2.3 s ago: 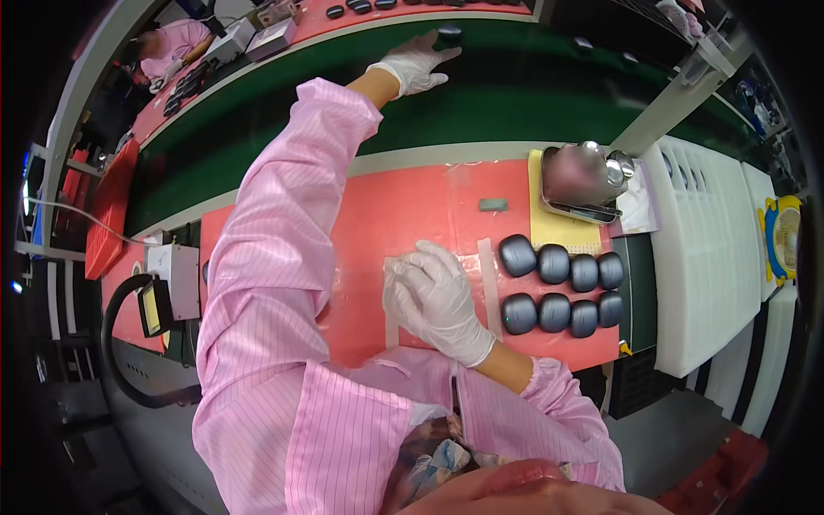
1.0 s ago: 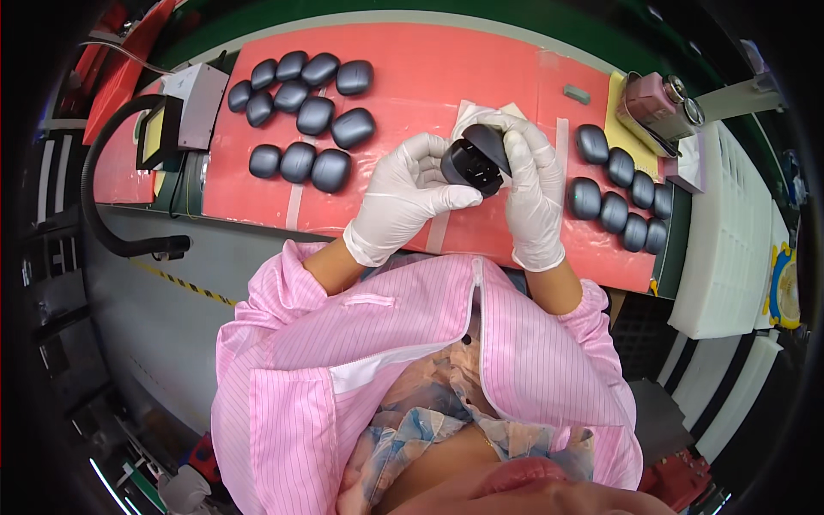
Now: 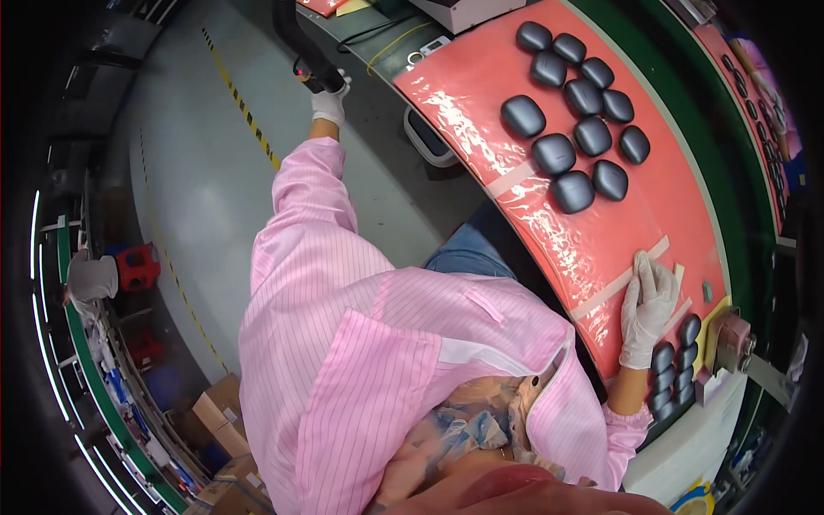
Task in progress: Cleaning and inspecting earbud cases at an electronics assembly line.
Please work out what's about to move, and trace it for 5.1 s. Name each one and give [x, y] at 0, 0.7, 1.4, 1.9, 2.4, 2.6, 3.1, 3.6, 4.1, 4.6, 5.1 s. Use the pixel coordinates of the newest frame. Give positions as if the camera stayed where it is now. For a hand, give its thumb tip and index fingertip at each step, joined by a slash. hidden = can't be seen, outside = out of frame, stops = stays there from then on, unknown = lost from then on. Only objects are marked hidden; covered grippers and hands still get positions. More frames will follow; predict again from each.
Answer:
dark earbud case: [330, 82] [532, 204] [567, 245] [583, 267] [573, 255] [586, 249] [605, 256] [597, 244] [595, 262] [595, 266] [609, 271]
white wiping cloth: [641, 263] [555, 223] [620, 265] [612, 277] [692, 293] [756, 347] [740, 326] [594, 263] [622, 286] [573, 295] [619, 299]
left hand: [320, 73]/[335, 73] [525, 145]/[571, 184] [572, 181]/[606, 234] [588, 253]/[608, 240] [560, 213]/[594, 225] [572, 208]/[603, 214] [603, 222]/[631, 229] [596, 241]/[616, 223] [590, 245]/[624, 233] [595, 243]/[621, 250] [612, 234]/[642, 254]
right hand: [641, 273]/[641, 257] [565, 249]/[553, 227] [600, 281]/[606, 267] [600, 290]/[608, 277] [688, 305]/[695, 295] [755, 345]/[758, 337] [736, 336]/[742, 319] [583, 276]/[588, 258] [612, 301]/[622, 283] [585, 302]/[586, 284] [615, 311]/[621, 297]

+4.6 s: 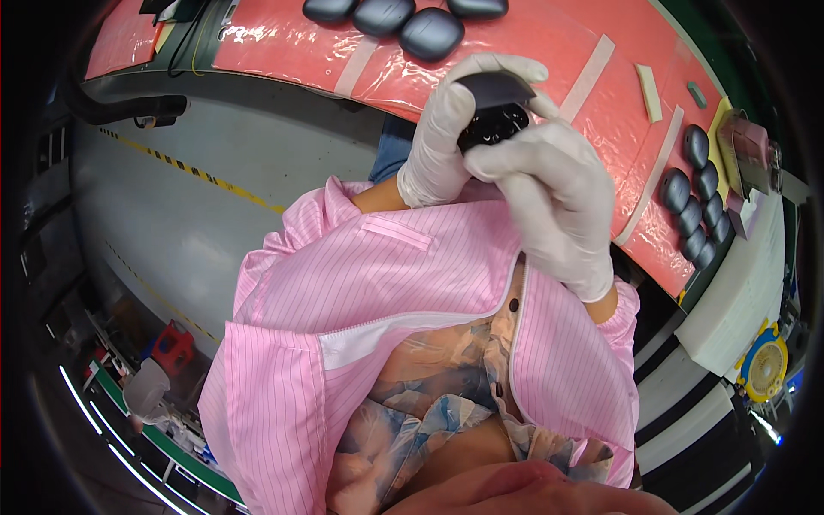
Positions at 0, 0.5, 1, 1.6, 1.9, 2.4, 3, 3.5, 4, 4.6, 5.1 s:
dark earbud case: [493, 109] [509, 106] [513, 105] [526, 84] [541, 74] hidden hidden hidden hidden hidden hidden
white wiping cloth: [483, 162] [576, 140] [574, 135] [590, 125] [595, 135] stops
left hand: [448, 79]/[533, 73] [449, 50]/[563, 64] [457, 38]/[564, 68] [466, 21]/[558, 49] [540, 49]/[573, 51] unknown
right hand: [514, 163]/[496, 139] [581, 157]/[579, 136] [576, 152]/[577, 134] [608, 140]/[619, 109] [653, 105]/[659, 77] [624, 82]/[624, 62] [613, 84]/[606, 66] [629, 77]/[622, 60] [640, 81]/[635, 66] [626, 70]/[629, 57] [699, 105]/[699, 90]

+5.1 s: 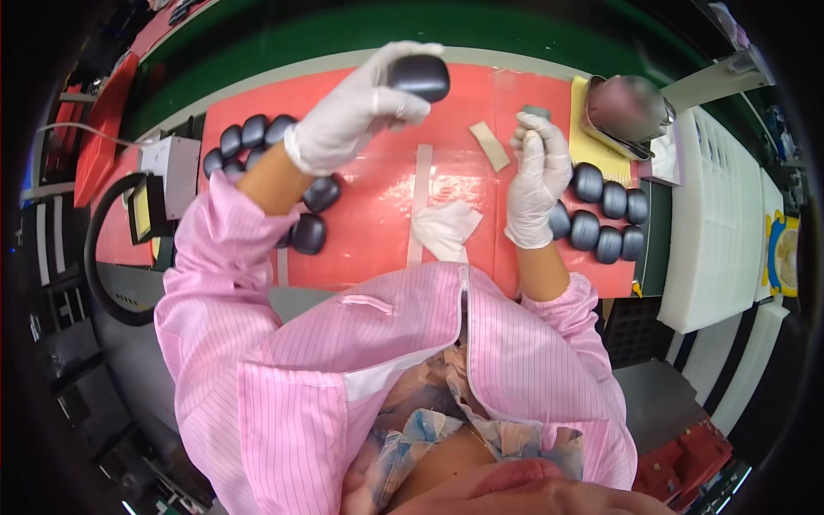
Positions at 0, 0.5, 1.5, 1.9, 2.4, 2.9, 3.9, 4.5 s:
dark earbud case: [418, 79] [388, 227] [337, 308] [205, 299] [241, 305] [322, 282] [350, 269] [369, 266]
white wiping cloth: [445, 229] [445, 229] [445, 229] [439, 223] [358, 247] [357, 259] [402, 262] [402, 262]
beige cleaning stick: [489, 145] [489, 145] [489, 145] [489, 145] [489, 145] [489, 145] [489, 145] [352, 296]
left hand: [422, 106]/[439, 59] [382, 264]/[367, 211] [303, 306]/[371, 284] [196, 298]/[205, 284] [209, 299]/[242, 270] [271, 260]/[328, 256] [312, 243]/[367, 245] [327, 242]/[375, 250]
right hand: [520, 134]/[512, 120] [399, 232]/[389, 210] [455, 216]/[449, 198] [455, 230]/[436, 219] [377, 256]/[358, 250] [371, 272]/[353, 267] [470, 180]/[467, 157] [387, 278]/[369, 273]

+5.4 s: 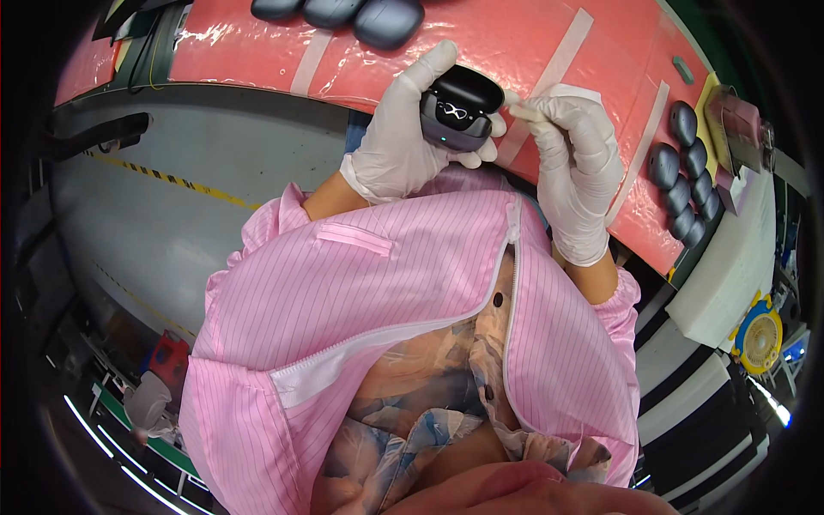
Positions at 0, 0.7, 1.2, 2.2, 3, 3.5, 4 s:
dark earbud case: [460, 109] [465, 113] [464, 116] [464, 116] [459, 114] [191, 106] [190, 129]
white wiping cloth: [575, 98] [575, 98] [575, 98] [575, 98] [575, 98] [555, 121] [564, 105]
beige cleaning stick: [527, 113] [488, 141] [515, 121] [469, 134] [578, 76] [610, 52] [610, 52]
left hand: [440, 42]/[498, 101] [449, 49]/[500, 99] [455, 50]/[497, 107] [449, 49]/[490, 103] [447, 47]/[504, 111] [173, 120]/[192, 93] [167, 139]/[190, 100]
right hand: [519, 120]/[526, 104] [495, 142]/[488, 126] [520, 126]/[516, 110] [486, 137]/[484, 124] [579, 90]/[580, 71] [576, 134]/[567, 115] [584, 120]/[577, 102]

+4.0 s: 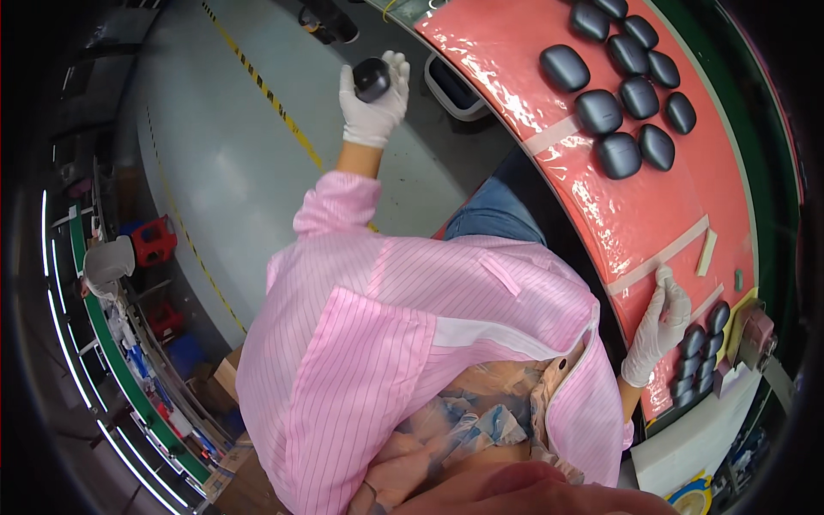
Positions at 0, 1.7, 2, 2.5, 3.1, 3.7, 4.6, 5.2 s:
dark earbud case: [371, 79] [603, 244] [613, 234] [614, 245] [624, 249] [628, 245] [628, 261] [627, 239]
white wiping cloth: [664, 276] [592, 284] [607, 245] [648, 284] [654, 275] [630, 262] [653, 311] [746, 362]
left hand: [344, 67]/[391, 55] [599, 209]/[626, 221] [619, 222]/[632, 210] [612, 202]/[645, 222] [633, 214]/[649, 227] [639, 253]/[644, 225] [633, 231]/[654, 240] [633, 183]/[663, 223]
right hand: [663, 287]/[666, 274] [594, 297]/[597, 281] [596, 264]/[605, 247] [643, 290]/[644, 273] [639, 282]/[650, 269] [614, 265]/[623, 251] [658, 314]/[649, 286] [772, 345]/[776, 339]

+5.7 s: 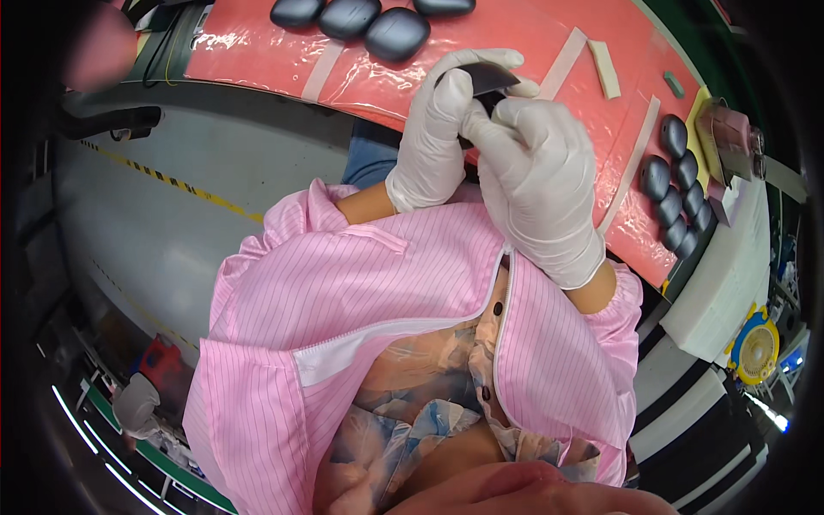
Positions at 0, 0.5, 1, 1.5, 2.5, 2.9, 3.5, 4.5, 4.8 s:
dark earbud case: [484, 90] [467, 99] [471, 109] [463, 98] [460, 98] [452, 102] [452, 119] [471, 109] [486, 120]
white wiping cloth: [476, 121] [504, 135] [475, 145] [462, 114] [517, 130] [478, 136] [543, 151] [579, 101] [503, 108]
left hand: [450, 61]/[512, 66] [419, 55]/[502, 61] [424, 63]/[498, 70] [420, 69]/[498, 64] [426, 53]/[464, 53] [403, 60]/[470, 53] [361, 68]/[520, 77] [421, 48]/[503, 88] [457, 58]/[522, 110]
right hand: [504, 142]/[480, 108] [510, 154]/[505, 130] [494, 159]/[480, 134] [490, 149]/[471, 122] [519, 149]/[506, 129] [498, 146]/[483, 133] [542, 161]/[540, 150] [563, 111]/[551, 81] [529, 130]/[508, 105]

